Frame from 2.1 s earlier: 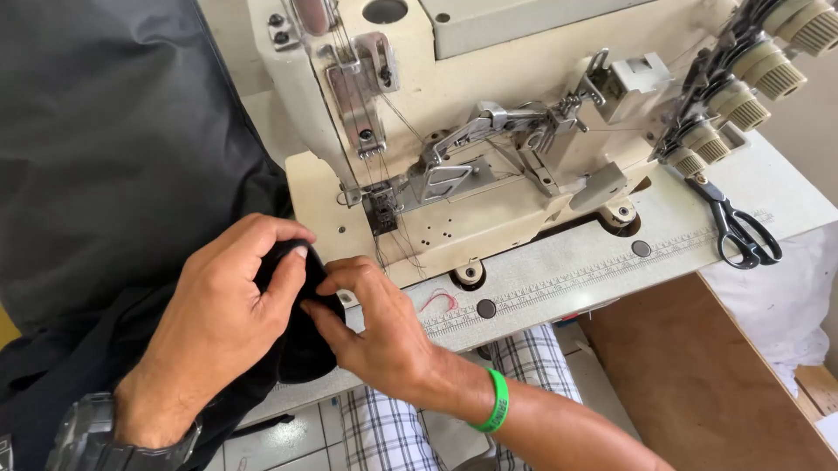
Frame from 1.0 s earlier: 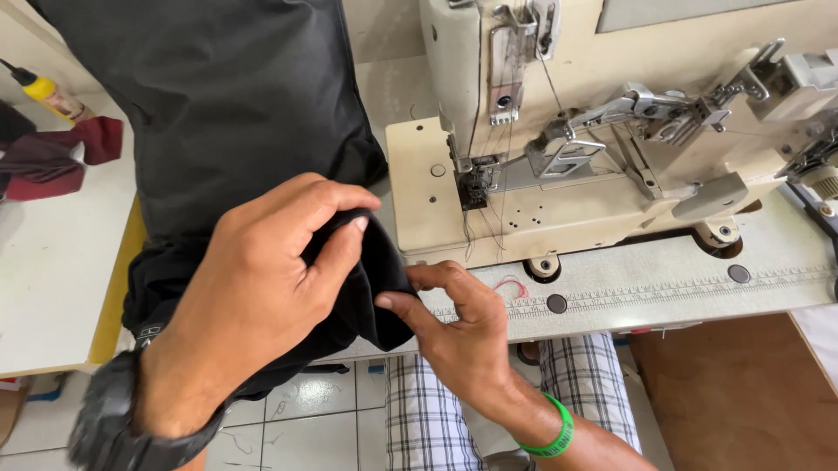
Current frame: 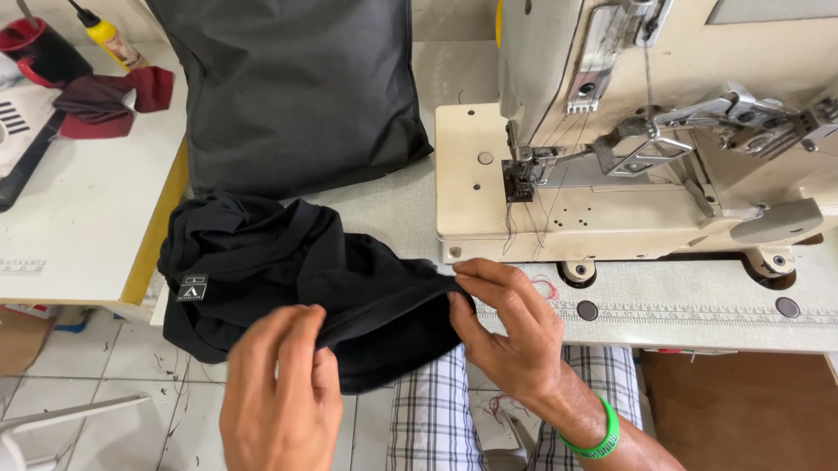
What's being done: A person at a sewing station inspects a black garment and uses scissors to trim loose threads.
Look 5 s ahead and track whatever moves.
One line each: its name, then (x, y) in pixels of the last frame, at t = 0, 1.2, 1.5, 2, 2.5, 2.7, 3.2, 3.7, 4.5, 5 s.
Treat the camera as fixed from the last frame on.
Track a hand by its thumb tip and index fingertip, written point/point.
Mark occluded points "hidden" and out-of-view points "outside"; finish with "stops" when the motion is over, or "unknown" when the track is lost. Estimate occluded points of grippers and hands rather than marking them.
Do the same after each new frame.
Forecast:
black garment: (301, 285) (303, 269) (322, 247) (345, 242) (328, 240) (326, 242) (330, 233) (322, 231) (350, 232) (363, 216)
left hand: (304, 335)/(316, 312) (331, 289)/(334, 275) (472, 168)/(468, 160) (486, 231)/(513, 205) (432, 181)/(428, 168) (464, 199)/(474, 170) (496, 161)/(493, 154) (495, 161)/(484, 151) (482, 147)/(469, 153) (485, 154)/(466, 168)
right hand: (456, 287)/(460, 278) (445, 322)/(465, 299) (485, 294)/(485, 272) (492, 318)/(492, 309) (495, 300)/(492, 287) (493, 304)/(489, 294) (500, 288)/(503, 277) (507, 292)/(499, 272) (546, 278)/(546, 284) (584, 265)/(564, 265)

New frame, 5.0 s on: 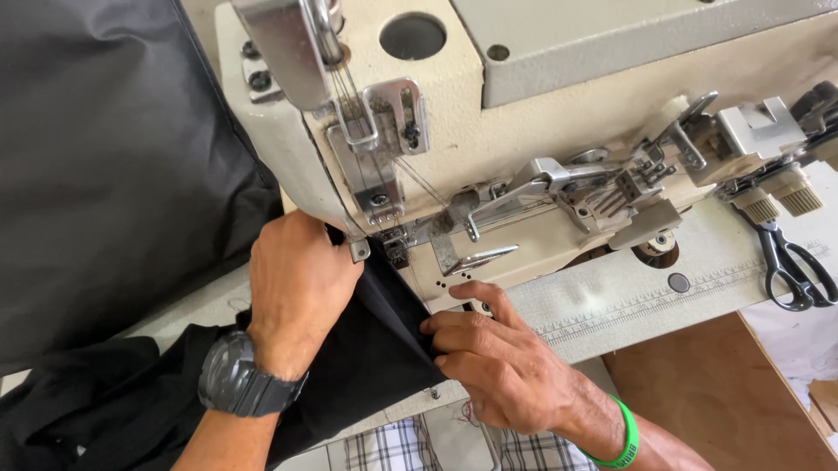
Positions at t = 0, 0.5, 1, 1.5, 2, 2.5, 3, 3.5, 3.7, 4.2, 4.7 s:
black garment: (183, 386) (193, 376) (200, 355) (191, 359) (190, 359) (196, 375) (212, 344) (220, 353) (219, 349) (218, 341) (217, 338)
left hand: (343, 226)/(327, 248) (326, 224)/(313, 238) (348, 184)/(334, 180) (350, 185)/(331, 160) (368, 189)/(346, 142) (363, 203)/(344, 132) (108, 358)/(135, 322) (368, 329)/(378, 321) (372, 344)/(380, 301) (383, 349)/(395, 296) (390, 350)/(395, 298)
right hand: (465, 358)/(444, 367) (459, 319)/(439, 328) (437, 329)/(415, 329) (426, 326)/(414, 329) (432, 329)/(415, 332) (432, 322)/(418, 331) (453, 323)/(426, 337) (438, 333)/(421, 339) (433, 330)/(423, 337) (436, 328)/(422, 338) (434, 323)/(427, 329)

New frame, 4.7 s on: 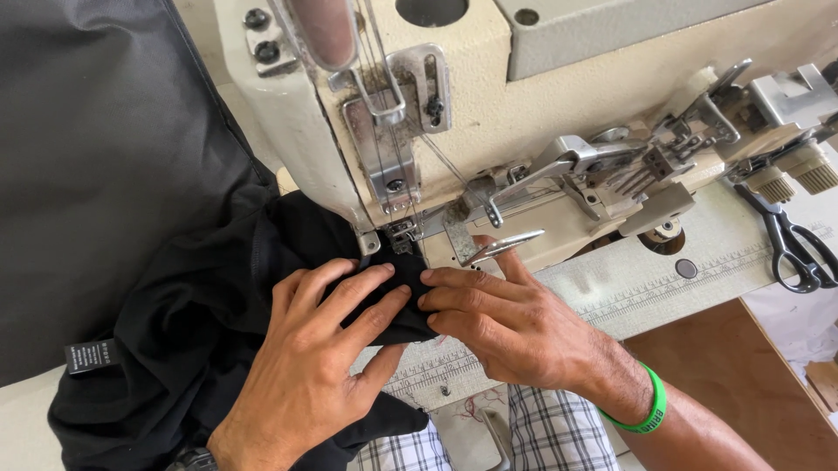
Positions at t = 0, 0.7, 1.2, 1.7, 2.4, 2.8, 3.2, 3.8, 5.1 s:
black garment: (220, 340) (220, 344) (218, 345) (219, 345) (218, 348) (225, 357) (217, 367) (224, 376) (224, 376)
left hand: (402, 346)/(405, 293) (401, 345)/(404, 292) (407, 344)/(404, 291) (408, 342)/(403, 288) (406, 340)/(401, 285) (411, 346)/(401, 289) (419, 351)/(399, 287) (468, 372)/(498, 333) (566, 298)/(558, 295)
right hand: (447, 317)/(441, 323) (447, 314)/(441, 320) (449, 316)/(440, 320) (452, 313)/(438, 317) (447, 316)/(436, 316) (423, 277)/(437, 263) (439, 302)/(445, 301) (484, 392)/(499, 400) (540, 348)/(514, 348)

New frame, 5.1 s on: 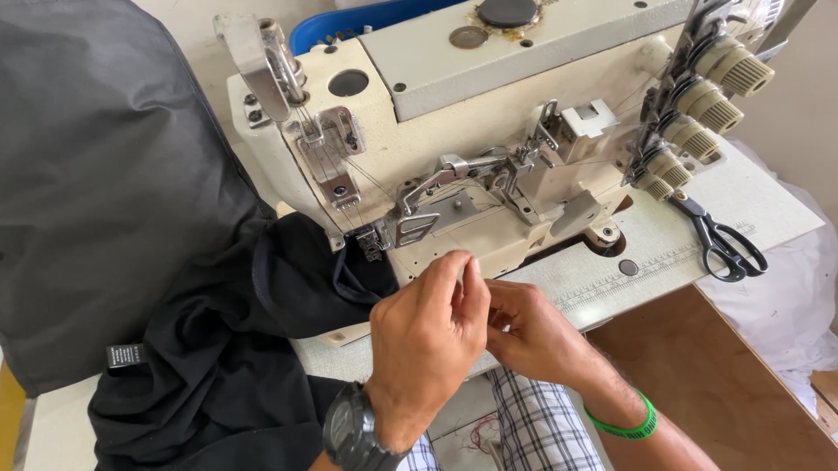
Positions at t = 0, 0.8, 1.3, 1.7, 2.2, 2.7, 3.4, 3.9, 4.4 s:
left hand: (474, 267)/(469, 265) (413, 331)/(399, 324) (371, 346)/(360, 352) (358, 341)/(348, 294) (304, 293)/(332, 279) (365, 386)/(331, 378) (338, 331)/(350, 288) (368, 312)/(359, 302) (406, 356)/(381, 305)
right hand: (488, 329)/(465, 329) (465, 306)/(478, 306) (534, 293)/(547, 278) (425, 336)/(424, 313) (398, 314)/(391, 306) (418, 295)/(374, 305) (404, 277)/(375, 254) (388, 278)/(367, 279) (408, 301)/(395, 298)

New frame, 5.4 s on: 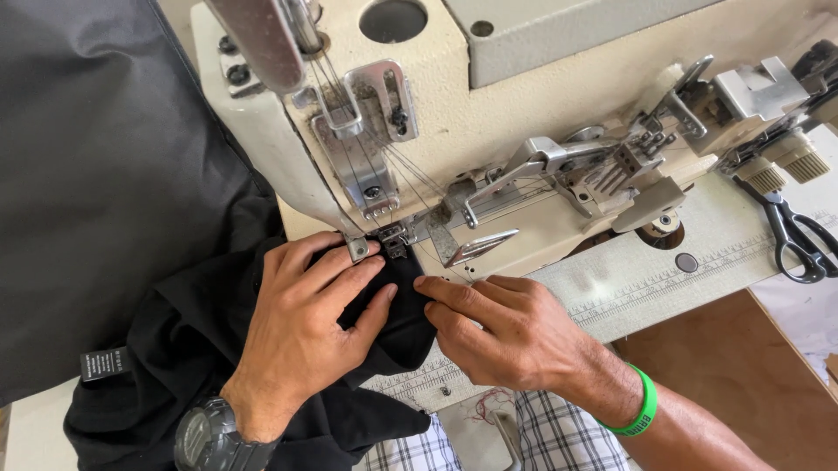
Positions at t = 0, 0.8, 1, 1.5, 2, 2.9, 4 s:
black garment: (229, 366) (228, 373) (227, 374) (226, 374) (226, 373) (230, 386) (232, 397)
left hand: (393, 289)/(385, 264) (388, 286)/(379, 258) (385, 284)/(378, 256) (382, 277)/(373, 250) (380, 267)/(363, 251) (337, 272)/(365, 258) (383, 301)/(365, 295)
right hand: (442, 312)/(437, 315) (440, 310)/(436, 312) (439, 309)/(434, 310) (438, 304)/(435, 307) (437, 301)/(431, 302) (420, 307)/(423, 287) (451, 347)/(429, 345)

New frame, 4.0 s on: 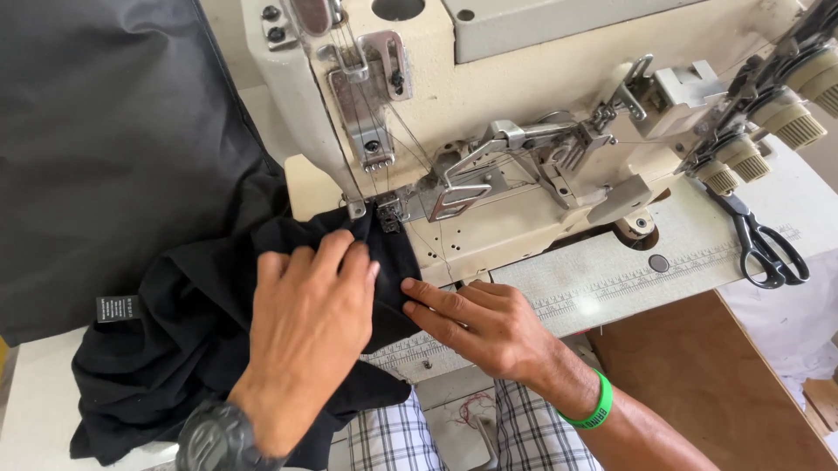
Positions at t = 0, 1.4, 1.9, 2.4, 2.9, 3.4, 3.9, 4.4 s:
left hand: (374, 265)/(358, 260) (389, 253)/(394, 255) (387, 280)/(409, 254) (403, 295)/(386, 292) (407, 316)/(379, 332) (390, 266)/(369, 257) (364, 193)/(368, 196) (374, 182)/(370, 181)
right hand: (432, 309)/(412, 304) (431, 314)/(422, 306) (426, 314)/(419, 309) (432, 317)/(423, 313) (434, 319)/(425, 312) (431, 314)/(424, 312) (435, 298)/(413, 296) (435, 286)/(410, 283)

